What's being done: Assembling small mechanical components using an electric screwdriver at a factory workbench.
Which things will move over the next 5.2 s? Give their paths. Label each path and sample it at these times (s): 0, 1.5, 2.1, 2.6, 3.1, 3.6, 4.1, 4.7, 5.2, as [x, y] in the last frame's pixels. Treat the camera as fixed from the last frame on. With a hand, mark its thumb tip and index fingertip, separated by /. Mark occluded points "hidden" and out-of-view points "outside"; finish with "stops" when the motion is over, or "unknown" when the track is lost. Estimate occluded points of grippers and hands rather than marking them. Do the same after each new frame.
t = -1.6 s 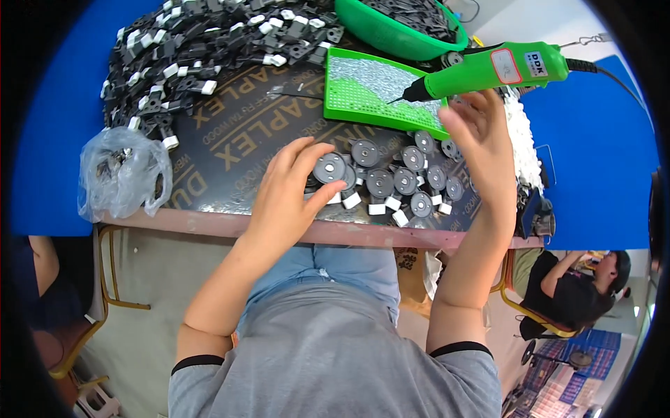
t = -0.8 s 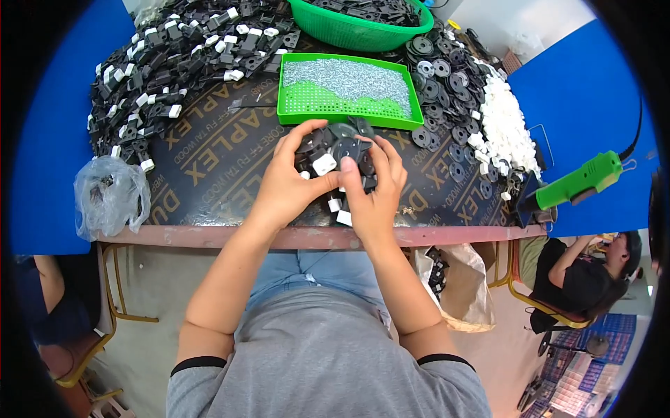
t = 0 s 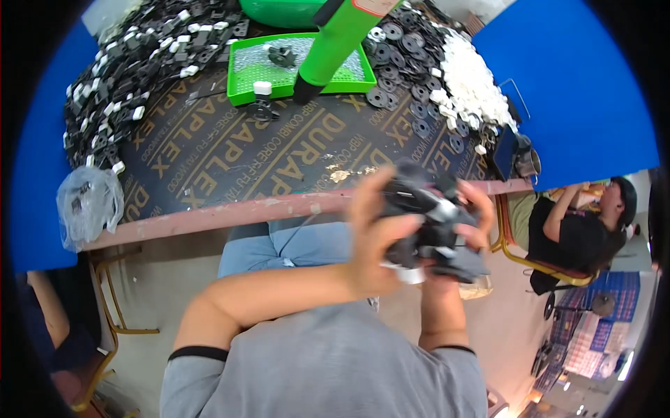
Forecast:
assembled bracket with gray wheel: [264, 101] [250, 102] [463, 249] hidden hidden hidden hidden hidden hidden
assembled bracket with gray wheel: [281, 55] [302, 40] [485, 253] hidden hidden hidden hidden hidden hidden
black bracket with white tip: hidden hidden hidden hidden hidden hidden [269, 153] [309, 137] [321, 143]
left hand: [433, 252]/[418, 221] [263, 101]/[245, 86] [453, 270]/[466, 228] [242, 101]/[221, 72] [205, 72]/[194, 52] [187, 162]/[189, 137] [195, 175]/[173, 133] [227, 193]/[208, 148] [278, 193]/[275, 144]
right hand: [431, 261]/[456, 224] [303, 34]/[308, 37] [477, 246]/[491, 244] [385, 183]/[382, 189] [206, 23]/[230, 10] [194, 104]/[188, 95] [295, 153]/[278, 138] [300, 143]/[312, 120] [325, 131]/[335, 117]

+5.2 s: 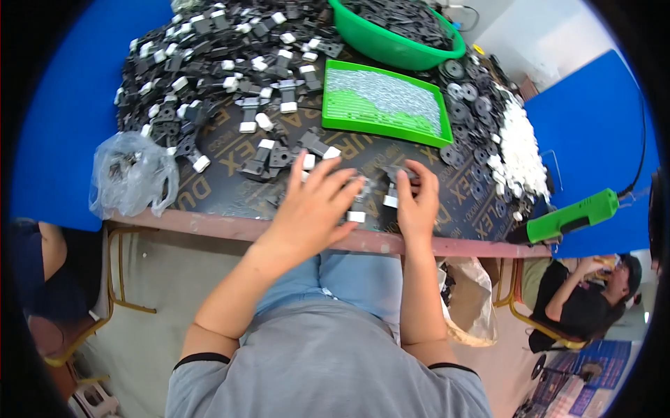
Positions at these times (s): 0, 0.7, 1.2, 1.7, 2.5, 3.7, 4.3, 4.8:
black bracket with white tip: [394, 186] [410, 182] [425, 178] stops
black bracket with white tip: [359, 201] [349, 190] [361, 194] [361, 194] [361, 194] hidden [396, 185] [399, 185]
black bracket with white tip: hidden [289, 196] [292, 188] [434, 206] [459, 210] stops
black bracket with white tip: [319, 145] [319, 145] [319, 145] [319, 145] [324, 140] [356, 188] [360, 184] [362, 181]
black bracket with white tip: hidden [263, 178] [244, 191] [316, 205] [286, 197] [317, 188] [333, 177] [333, 177]
black bracket with white tip: hidden hidden hidden hidden hidden [242, 188] [261, 176] [278, 167]
left hand: [348, 224]/[361, 180] [269, 192]/[266, 156] [239, 177]/[235, 163] [322, 193]/[327, 178] [227, 163]/[246, 131] [320, 217]/[315, 183] [294, 196]/[285, 148] [287, 176]/[282, 144]
right hand: [397, 175]/[408, 163] [346, 215]/[358, 176] [286, 222]/[275, 194] [449, 198]/[444, 181] [325, 157]/[333, 142] [365, 208]/[372, 166] [394, 195]/[399, 170] [365, 198]/[369, 167]

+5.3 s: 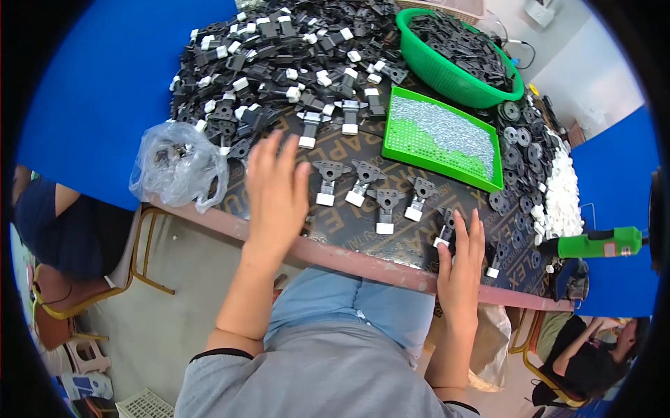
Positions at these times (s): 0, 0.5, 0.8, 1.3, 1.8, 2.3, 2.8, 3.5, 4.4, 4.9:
black bracket with white tip: [447, 227] [449, 204] stops
black bracket with white tip: [243, 153] [246, 173] [264, 186] [424, 241] [422, 240] [437, 239] [426, 238] stops
black bracket with white tip: [310, 129] [310, 129] [310, 129] [304, 124] [278, 197] [296, 206] stops
black bracket with white tip: hidden hidden hidden hidden hidden hidden [244, 110] [294, 175] [353, 231] [354, 221]
black bracket with white tip: hidden hidden hidden hidden hidden hidden hidden [257, 138] [294, 172] [300, 124]
left hand: [301, 167]/[292, 139] [257, 182]/[246, 176] [272, 189]/[258, 184] [316, 132]/[289, 109] [265, 199]/[260, 191] [265, 200]/[254, 173] [244, 116]/[237, 107] [268, 141]/[261, 132] [277, 183]/[297, 160] [293, 126]/[288, 119]
right hand: [445, 242]/[456, 214] [466, 223]/[468, 209] [405, 260]/[403, 239] [419, 231]/[427, 215] [397, 249]/[433, 214] [443, 242]/[459, 219] [436, 244]/[443, 232] [318, 197]/[317, 169] [345, 245]/[347, 239] [339, 250]/[343, 243]

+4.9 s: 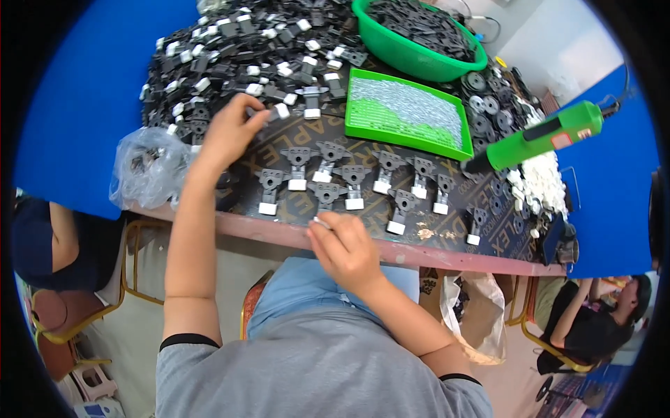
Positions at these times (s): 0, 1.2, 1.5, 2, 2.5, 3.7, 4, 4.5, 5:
black bracket with white tip: [476, 225] [476, 225] [476, 225] [476, 225] [476, 225] [476, 225] [476, 225] [464, 243] [429, 224]
black bracket with white tip: [268, 115] [215, 148] [227, 185] stops
handful of small metal bearings: hidden hidden hidden hidden hidden hidden hidden [116, 155] [397, 220]
left hand: [261, 117]/[255, 111] [227, 152]/[221, 138] [235, 191]/[224, 195] [272, 140]/[271, 115] [266, 147]/[253, 131] [140, 154]/[141, 150] [116, 167]/[117, 156] [108, 156]/[110, 145] [381, 216]/[392, 211]
right hand: [313, 231]/[316, 223] [411, 230]/[413, 223] [411, 231]/[412, 225] [409, 234]/[411, 227] [408, 234]/[408, 229] [404, 240]/[406, 233] [452, 237]/[458, 230] [454, 251]/[475, 234] [438, 232]/[449, 221]

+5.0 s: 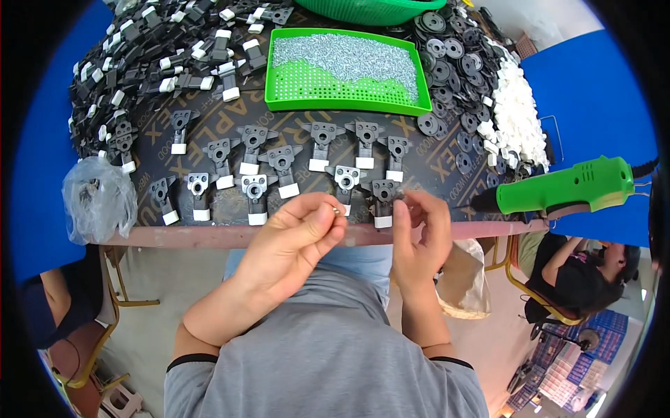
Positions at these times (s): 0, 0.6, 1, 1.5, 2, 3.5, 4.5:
handful of small metal bearings: [336, 211] [342, 239] [349, 246] [351, 236] [337, 232] [330, 238] [320, 226]
small metal bearing: hidden [408, 194] [387, 191] [381, 184] stops
small metal bearing: hidden hidden hidden hidden [348, 225] [351, 180] [342, 177]
left hand: [316, 209]/[330, 199] [339, 222]/[353, 215] [344, 231]/[356, 225] [348, 226]/[359, 213] [328, 207]/[354, 198] [334, 236]/[346, 220] [323, 224]/[335, 212]
right hand: [395, 207]/[407, 194] [412, 197]/[414, 196] [385, 197]/[394, 201] [385, 206]/[395, 202] [355, 239]/[362, 212] [359, 189]/[360, 172] [346, 230]/[343, 218]

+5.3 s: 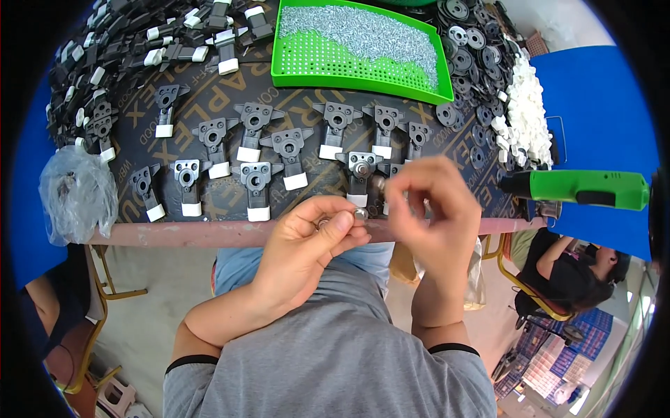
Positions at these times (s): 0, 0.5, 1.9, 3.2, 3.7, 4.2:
handful of small metal bearings: [345, 218] [340, 223] [346, 234] [359, 222] hidden hidden
small metal bearing: [381, 184] [393, 123] [387, 120] stops
small metal bearing: hidden hidden [358, 218] [415, 136] stops
left hand: [336, 219]/[350, 209] [337, 208]/[357, 200] [339, 200]/[371, 181] [348, 196]/[373, 196] [332, 218]/[360, 205] [313, 205]/[333, 191]
right hand: [389, 195]/[391, 188] [394, 125]/[403, 127] [366, 223]/[374, 208] [363, 226]/[368, 190] [349, 230]/[352, 202] [335, 213]/[328, 188]

